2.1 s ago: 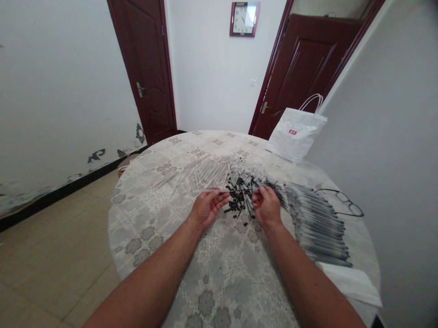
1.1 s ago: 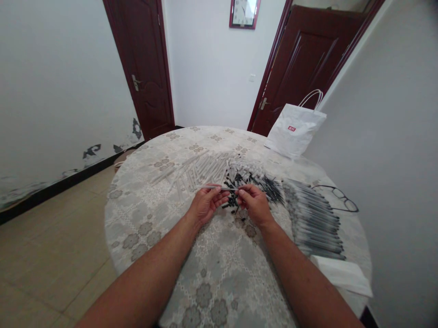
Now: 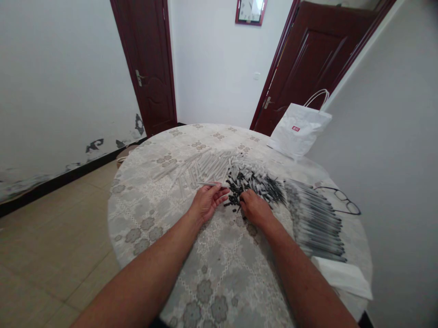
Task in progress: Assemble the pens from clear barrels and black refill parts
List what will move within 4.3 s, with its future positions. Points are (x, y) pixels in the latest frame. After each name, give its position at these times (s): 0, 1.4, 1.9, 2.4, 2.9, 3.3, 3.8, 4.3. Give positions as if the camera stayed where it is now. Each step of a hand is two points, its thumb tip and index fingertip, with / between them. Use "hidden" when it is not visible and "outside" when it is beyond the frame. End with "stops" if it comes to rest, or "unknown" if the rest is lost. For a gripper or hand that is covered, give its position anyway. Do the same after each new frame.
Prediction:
left hand: (222, 185)/(220, 186) (226, 189)/(226, 187) (227, 189)/(226, 187) (227, 189)/(227, 188) (227, 190)/(227, 188) (229, 191)/(228, 190) stops
right hand: (242, 202)/(242, 201) (237, 193)/(236, 190) (238, 192)/(236, 192) (239, 194)/(239, 192) (239, 193)/(238, 193) (240, 192)/(238, 201) (240, 193)/(238, 201) (240, 194)/(237, 197)

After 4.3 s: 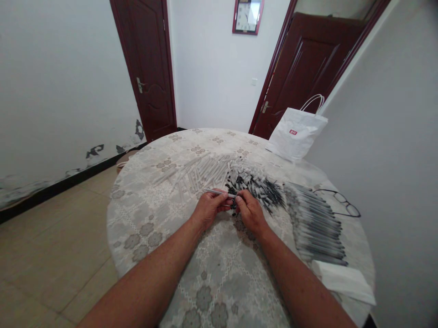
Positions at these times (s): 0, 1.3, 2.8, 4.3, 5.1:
clear pen barrel: (223, 193) (234, 195) (280, 189) (238, 198) (236, 201)
left hand: (228, 194)/(228, 195) (229, 196)/(229, 196) (258, 209)/(257, 207) (223, 189)/(220, 188) (229, 192)/(226, 190)
right hand: (239, 198)/(236, 201) (251, 198)/(251, 200) (292, 197)/(289, 193) (253, 211)/(248, 204) (247, 207)/(243, 210)

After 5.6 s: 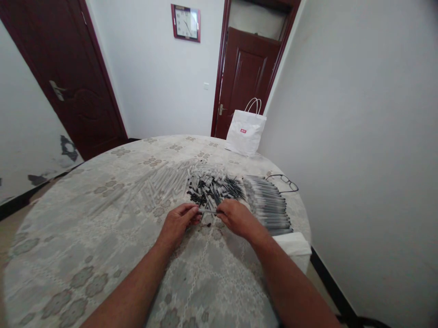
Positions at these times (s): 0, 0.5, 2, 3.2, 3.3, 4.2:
clear pen barrel: (212, 211) (272, 185) hidden hidden hidden hidden
left hand: (198, 208)/(198, 207) (199, 207)/(199, 209) (198, 208)/(200, 211) (196, 207)/(198, 207) (194, 207)/(196, 208) (187, 204)/(186, 200)
right hand: (219, 215)/(219, 216) (270, 189)/(267, 187) (226, 208)/(228, 209) (209, 217)/(209, 220) (208, 218)/(208, 221) (216, 212)/(214, 210)

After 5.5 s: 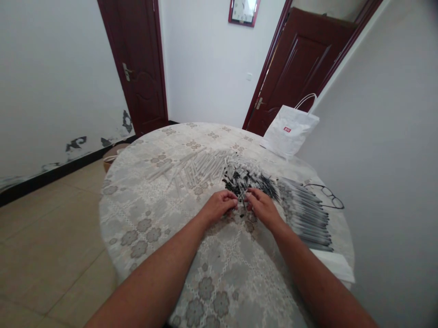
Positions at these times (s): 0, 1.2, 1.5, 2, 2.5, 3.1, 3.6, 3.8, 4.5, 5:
clear pen barrel: hidden (211, 185) (222, 187) (223, 188) (221, 185) (219, 182) (219, 183) (219, 183) (220, 183) (234, 189)
black pen refill: (245, 196) (258, 195) (262, 190) (261, 189) (266, 188) (263, 187) (263, 187) (263, 187) (262, 187) (250, 192)
left hand: (238, 202)/(237, 201) (219, 182)/(213, 182) (226, 188)/(221, 188) (227, 189)/(222, 187) unknown
right hand: (247, 195)/(244, 191) (261, 193)/(258, 194) (267, 192)/(262, 191) (267, 191)/(263, 190) (273, 188)/(269, 186) (270, 190)/(266, 188) (270, 190)/(266, 188) (270, 190)/(266, 188) (269, 190)/(264, 188) (256, 197)/(250, 192)

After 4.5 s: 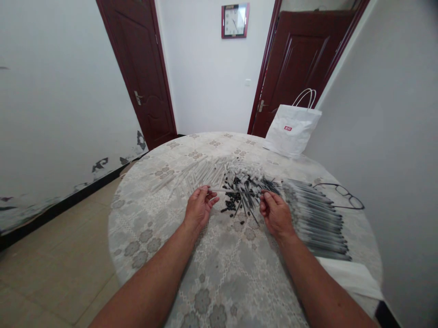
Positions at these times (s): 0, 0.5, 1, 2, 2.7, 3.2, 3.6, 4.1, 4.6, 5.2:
clear pen barrel: (216, 190) (230, 195) (238, 209) (234, 209) (214, 195) (213, 195) (218, 196) (225, 200) stops
black pen refill: (259, 191) (247, 197) hidden hidden hidden hidden hidden hidden hidden hidden
left hand: (207, 187)/(209, 188) (217, 191)/(218, 192) (227, 199)/(231, 203) (234, 205)/(234, 207) (218, 193)/(220, 196) (218, 193)/(220, 195) (224, 196)/(222, 197) (231, 202)/(230, 200) stops
right hand: (266, 194)/(263, 192) (253, 202)/(248, 197) (247, 219)/(241, 209) (244, 222)/(239, 210) (264, 195)/(263, 194) (250, 213)/(246, 213) (248, 210)/(247, 209) (244, 207)/(244, 204) stops

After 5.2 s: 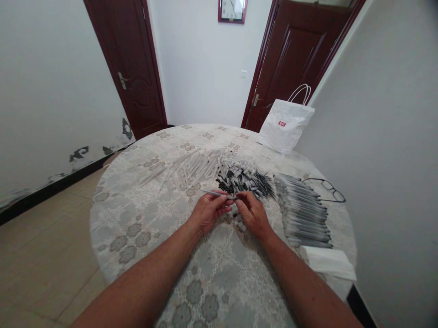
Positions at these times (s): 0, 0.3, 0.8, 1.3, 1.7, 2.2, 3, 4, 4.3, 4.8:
clear pen barrel: (220, 195) (221, 197) (221, 197) (220, 197) (221, 197) (222, 197) (228, 193) (244, 183) (243, 183) (233, 193)
translucent pen cap: hidden hidden hidden hidden hidden hidden hidden hidden (221, 181) (213, 190)
left hand: (228, 198)/(226, 195) (229, 199)/(227, 196) (228, 198)/(227, 196) (229, 198)/(228, 196) (230, 200)/(228, 198) (229, 200)/(228, 198) (219, 191)/(219, 189) (220, 182)/(223, 182) (223, 187)/(222, 186) (213, 187)/(215, 187)
right hand: (238, 202)/(236, 199) (238, 203)/(236, 203) (238, 204)/(237, 201) (239, 203)/(237, 203) (239, 201)/(238, 210) (239, 202)/(237, 208) (242, 199)/(240, 199) (258, 191)/(254, 189) (258, 191)/(255, 189) (251, 195)/(248, 194)

